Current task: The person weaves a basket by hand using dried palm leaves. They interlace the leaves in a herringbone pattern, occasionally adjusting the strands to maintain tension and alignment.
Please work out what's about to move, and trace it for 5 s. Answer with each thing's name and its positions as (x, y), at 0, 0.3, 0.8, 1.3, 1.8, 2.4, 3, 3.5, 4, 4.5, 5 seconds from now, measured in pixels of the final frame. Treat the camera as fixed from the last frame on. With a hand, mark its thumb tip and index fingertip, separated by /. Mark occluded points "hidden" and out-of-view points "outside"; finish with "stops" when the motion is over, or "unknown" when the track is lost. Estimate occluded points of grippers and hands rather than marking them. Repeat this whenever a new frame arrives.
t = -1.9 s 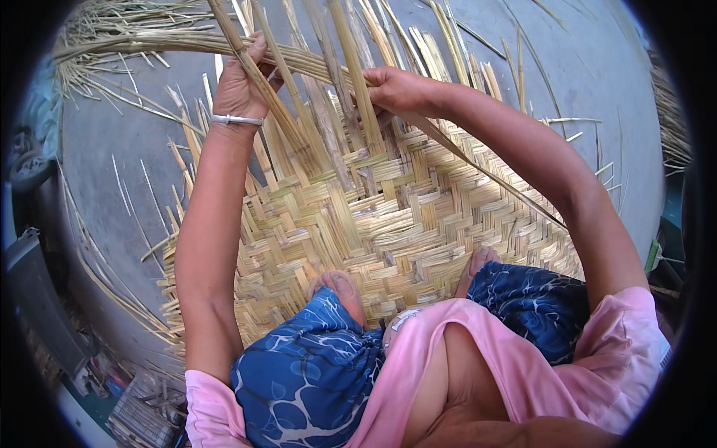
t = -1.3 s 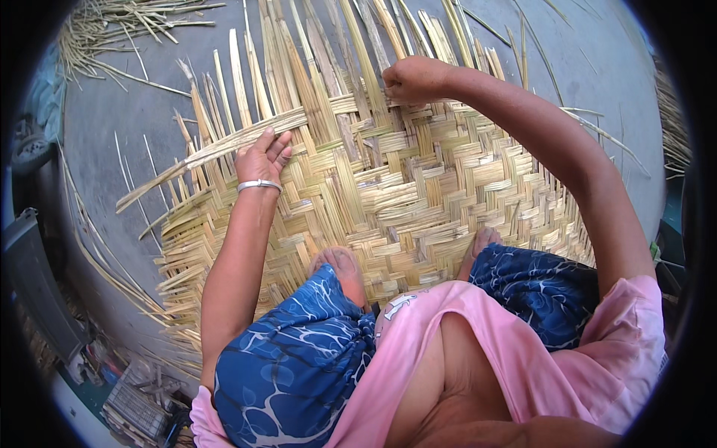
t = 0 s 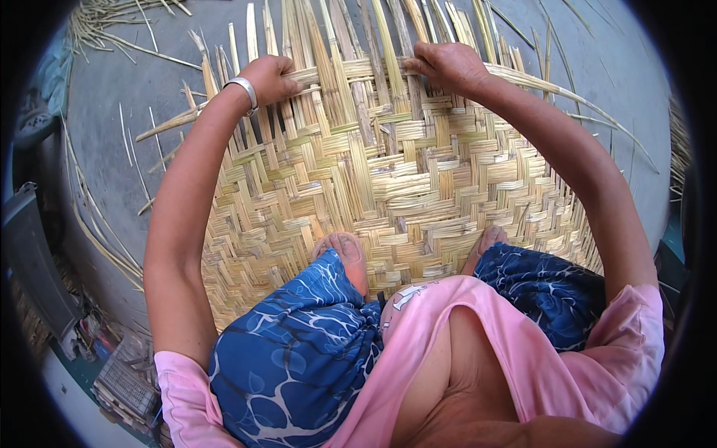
long bundle of dried palm strips: (403, 67) (407, 91) (390, 87) (395, 92) (400, 97) (412, 94) stops
wide dried palm strip: (319, 50) (319, 50) (319, 50) (319, 50) (319, 50) (319, 50) (334, 63) (332, 70) (333, 72) (342, 75) (345, 66)
left hand: (300, 88)/(286, 82) (310, 113)/(298, 115) (324, 96)/(300, 103) (328, 101)/(301, 110) (325, 111)/(299, 119) (368, 175)/(371, 143) (369, 180)/(373, 146) (371, 178)/(377, 146) (361, 195)/(363, 162) (364, 192)/(371, 161) (344, 100)/(334, 81)
right hand: (409, 63)/(427, 61) (417, 89)/(430, 83) (413, 83)/(431, 82) (409, 85)/(428, 84) (410, 93)/(426, 91) (393, 61)/(396, 53) (344, 20)/(348, 18) (340, 28)/(350, 22) (344, 50)/(342, 18) (337, 71)/(344, 69) (338, 66)/(353, 66)

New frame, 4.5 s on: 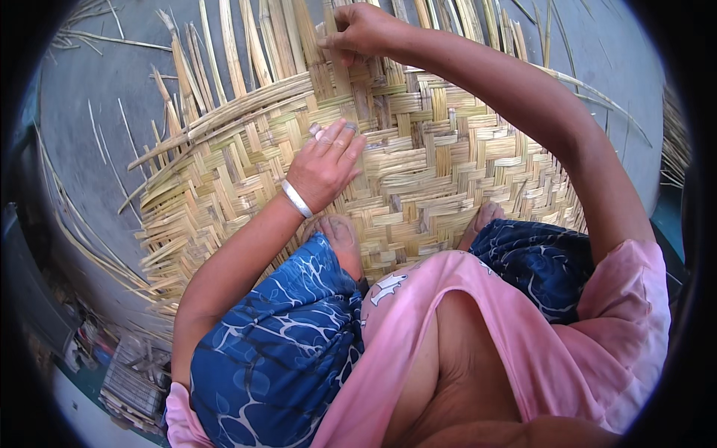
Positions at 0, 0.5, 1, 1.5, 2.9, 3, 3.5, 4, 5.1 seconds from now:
wide dried palm strip: (330, 45) (335, 35) (335, 29) (329, 24) outside outside outside outside outside
left hand: (356, 170)/(363, 137) (332, 73)/(321, 51) (340, 56)/(332, 63) (328, 32)/(329, 34) outside outside outside outside outside
right hand: (323, 41)/(331, 38) (325, 35)/(341, 34) (331, 21)/(348, 23) (319, 20)/(340, 21) outside outside outside outside outside

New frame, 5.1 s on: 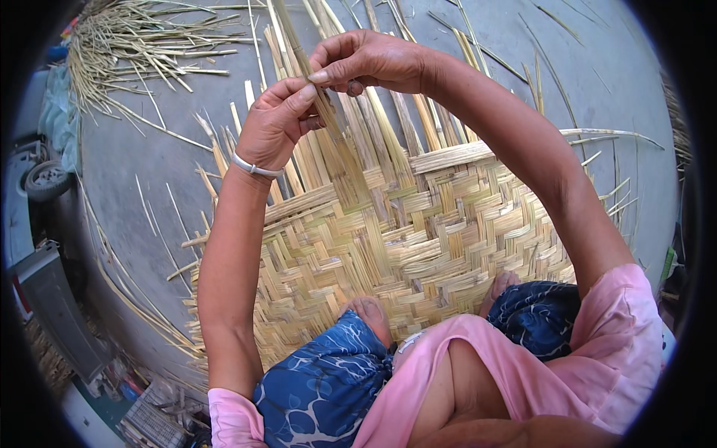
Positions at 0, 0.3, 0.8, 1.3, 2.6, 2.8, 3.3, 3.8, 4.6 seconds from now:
long bundle of dried palm strips: (417, 164) (417, 164) (417, 164) (417, 164) (397, 165) (387, 169) (361, 174) (370, 171) (394, 173)
wide dried palm strip: (318, 95) (315, 93) (325, 85) (323, 82) (316, 150) (316, 150) (316, 150) (316, 150) hidden
left hand: (308, 88)/(316, 88) (296, 88)/(310, 82) (312, 80)/(313, 85) (323, 72)/(315, 72) (282, 204)/(264, 210) (279, 217)/(259, 217) (271, 232)/(264, 217) (266, 212)/(264, 207) (312, 153)/(303, 160)
right hand: (317, 79)/(317, 81) (316, 79)/(315, 80) (313, 50)/(324, 52) (310, 53)/(308, 50) (383, 173)/(372, 167) (353, 181)/(345, 176) (326, 200)/(321, 187) (329, 195)/(328, 187) (328, 193)/(338, 188)

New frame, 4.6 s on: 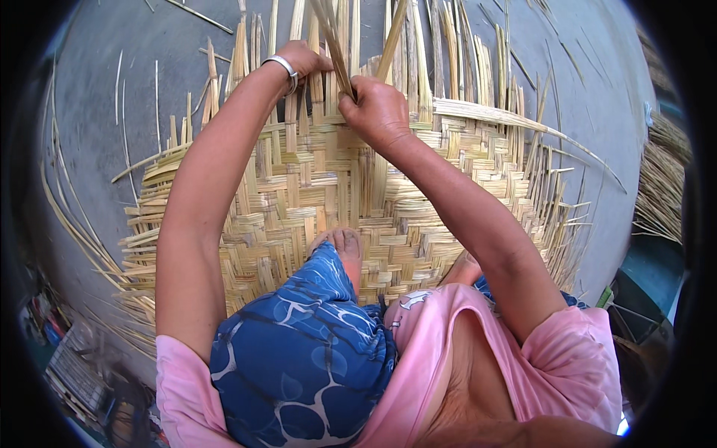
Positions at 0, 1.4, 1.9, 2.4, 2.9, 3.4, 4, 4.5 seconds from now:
long bundle of dried palm strips: (409, 105) (396, 103) (389, 105) (378, 111) (363, 112) (351, 112) stops
left hand: (337, 61)/(324, 65) (306, 40)/(299, 23) (254, 98)/(254, 92) (238, 123)/(234, 115) (231, 134)/(226, 130) (225, 145)/(227, 142) (252, 86)/(247, 88) (261, 84)/(257, 83)
right hand: (346, 98)/(355, 99) (338, 103)/(340, 99) (339, 108)/(336, 101) (333, 99)/(325, 90) (278, 124)/(277, 114) (280, 123)/(280, 115) (283, 111)/(281, 108) (280, 112)/(283, 109)

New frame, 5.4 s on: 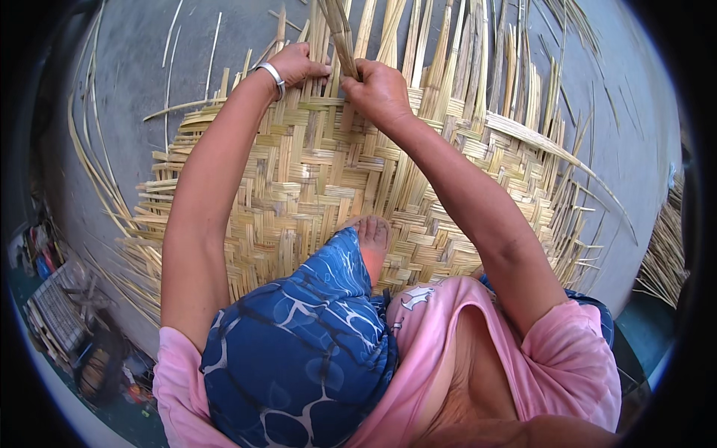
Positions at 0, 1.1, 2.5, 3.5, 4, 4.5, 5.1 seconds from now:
long bundle of dried palm strips: (417, 99) (416, 100) (418, 99) (427, 93) (431, 100) stops
left hand: (333, 67)/(329, 64) (338, 69)/(335, 66) (330, 56)/(327, 58) (309, 57)/(320, 51) (298, 54)/(304, 44) (287, 51)/(287, 38) (269, 80)/(268, 74)
right hand: (346, 79)/(349, 78) (348, 78)/(351, 75) (346, 77)/(348, 76) (339, 92)/(346, 92) (333, 96)/(343, 90) (336, 91)/(340, 87) (345, 88)/(343, 79)

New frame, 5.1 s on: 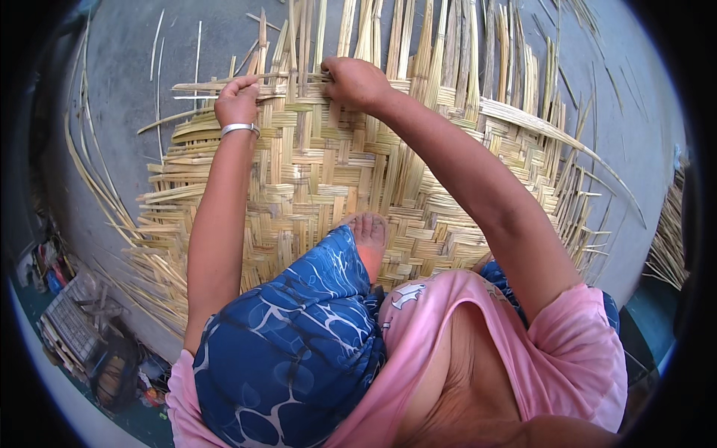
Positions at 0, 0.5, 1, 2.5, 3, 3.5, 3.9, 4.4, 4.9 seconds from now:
left hand: (256, 84)/(255, 79) (252, 109)/(240, 95) (312, 146)/(299, 120) (298, 67)/(293, 68) (305, 75)/(298, 69) (303, 74)/(301, 65) (305, 75)/(299, 61) (293, 77)/(291, 59) (428, 42)/(435, 18)
right hand: (331, 86)/(329, 77) (337, 104)/(328, 85) (321, 109)/(330, 75) (296, 56)/(307, 55) (306, 55)/(315, 53) (307, 57)/(312, 56) (328, 61)/(329, 56) (547, 143)/(542, 138) (582, 134)/(573, 130)

